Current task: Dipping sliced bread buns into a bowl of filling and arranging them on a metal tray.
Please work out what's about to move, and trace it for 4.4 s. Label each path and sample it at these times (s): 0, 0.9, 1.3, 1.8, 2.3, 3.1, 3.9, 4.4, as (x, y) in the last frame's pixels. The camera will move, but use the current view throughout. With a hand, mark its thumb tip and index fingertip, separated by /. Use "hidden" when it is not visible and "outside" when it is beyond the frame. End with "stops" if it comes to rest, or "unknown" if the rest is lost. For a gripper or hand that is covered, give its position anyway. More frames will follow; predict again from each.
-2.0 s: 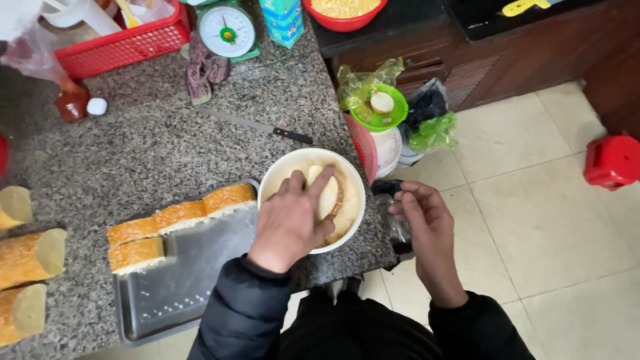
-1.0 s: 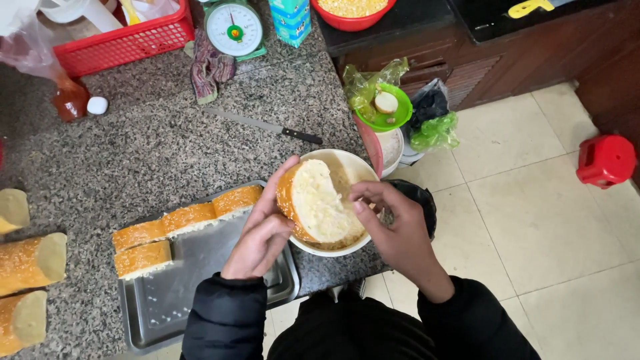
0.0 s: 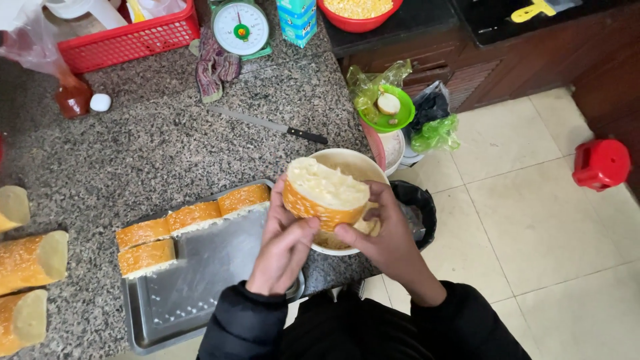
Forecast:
sesame bread slice: (325, 194) (346, 196) (352, 200) (349, 196) (354, 201) (319, 196) (203, 256) (205, 242)
left hand: (317, 223)/(294, 169) (347, 226)/(355, 172) (356, 225)/(361, 176) (353, 222)/(359, 174) (357, 226)/(365, 182) (295, 216)/(305, 150) (194, 278)/(162, 259) (190, 270)/(179, 256)
right hand: (334, 231)/(361, 182) (423, 179)/(433, 158) (425, 179)/(429, 161) (429, 180)/(427, 166) (422, 183)/(416, 173) (362, 203)/(349, 186) (245, 273)/(252, 240) (226, 231)/(243, 227)

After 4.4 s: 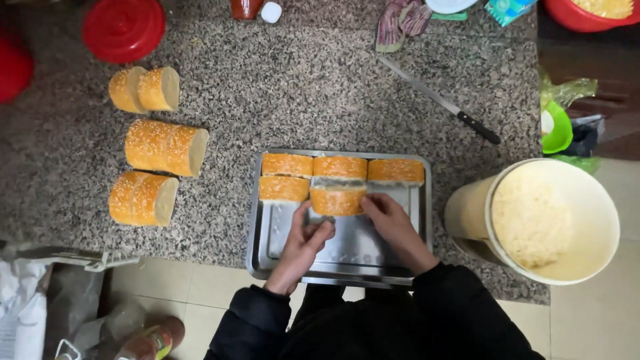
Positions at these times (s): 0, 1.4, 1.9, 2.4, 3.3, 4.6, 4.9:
sesame bread slice: (188, 151) (188, 151) (185, 148) (187, 139) (544, 210) (576, 212) (519, 207)
left hand: (329, 223)/(309, 202) (217, 195)/(222, 192) (166, 151)/(190, 174) (189, 136)/(171, 158) (567, 250)/(537, 158) (580, 242)/(611, 170) (502, 223)/(525, 161)
right hand: (361, 195)/(366, 196) (362, 201)/(369, 203) (362, 201)/(355, 193) (371, 206)/(365, 201) (580, 257)/(615, 220) outside (626, 239)/(623, 224)

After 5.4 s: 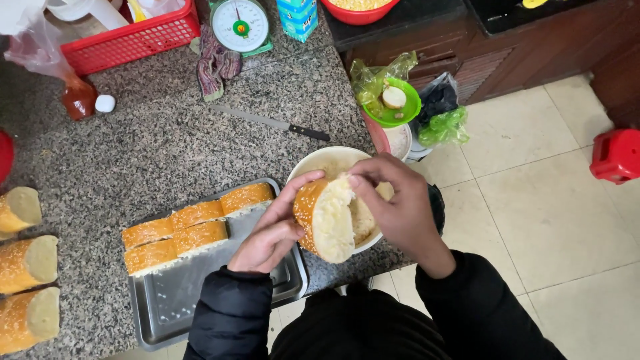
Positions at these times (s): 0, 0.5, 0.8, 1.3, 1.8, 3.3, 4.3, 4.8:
sesame bread slice: (325, 219) (309, 190) (354, 193) (345, 188) (351, 192) (303, 186) (316, 199) (315, 201)
left hand: (298, 232)/(317, 166) (290, 217)/(279, 152) (334, 236)/(321, 177) (346, 220)/(354, 164) (353, 223)/(360, 170) (284, 207)/(289, 144) (302, 220)/(302, 157) (302, 220)/(298, 159)
right hand: (352, 177)/(347, 170) (328, 244)/(344, 189) (380, 202)/(378, 166) (394, 175)/(399, 155) (415, 170)/(407, 163) (357, 213)/(351, 196) (336, 209)/(368, 159) (349, 212)/(379, 153)

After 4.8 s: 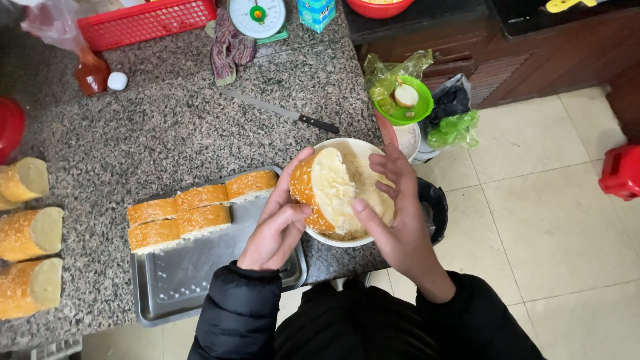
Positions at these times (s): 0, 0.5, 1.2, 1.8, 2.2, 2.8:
sesame bread slice: (323, 191) (287, 223) (240, 232) (253, 211) (252, 209) (243, 210)
left hand: (308, 209)/(308, 148) (279, 248)/(267, 183) (225, 248)/(219, 236) (244, 238)/(237, 222) (245, 240)/(236, 221) (234, 248)/(232, 220)
right hand: (356, 205)/(390, 147) (313, 224)/(337, 159) (277, 236)/(282, 229) (283, 203)/(294, 203) (281, 203)/(291, 203) (277, 206)/(289, 200)

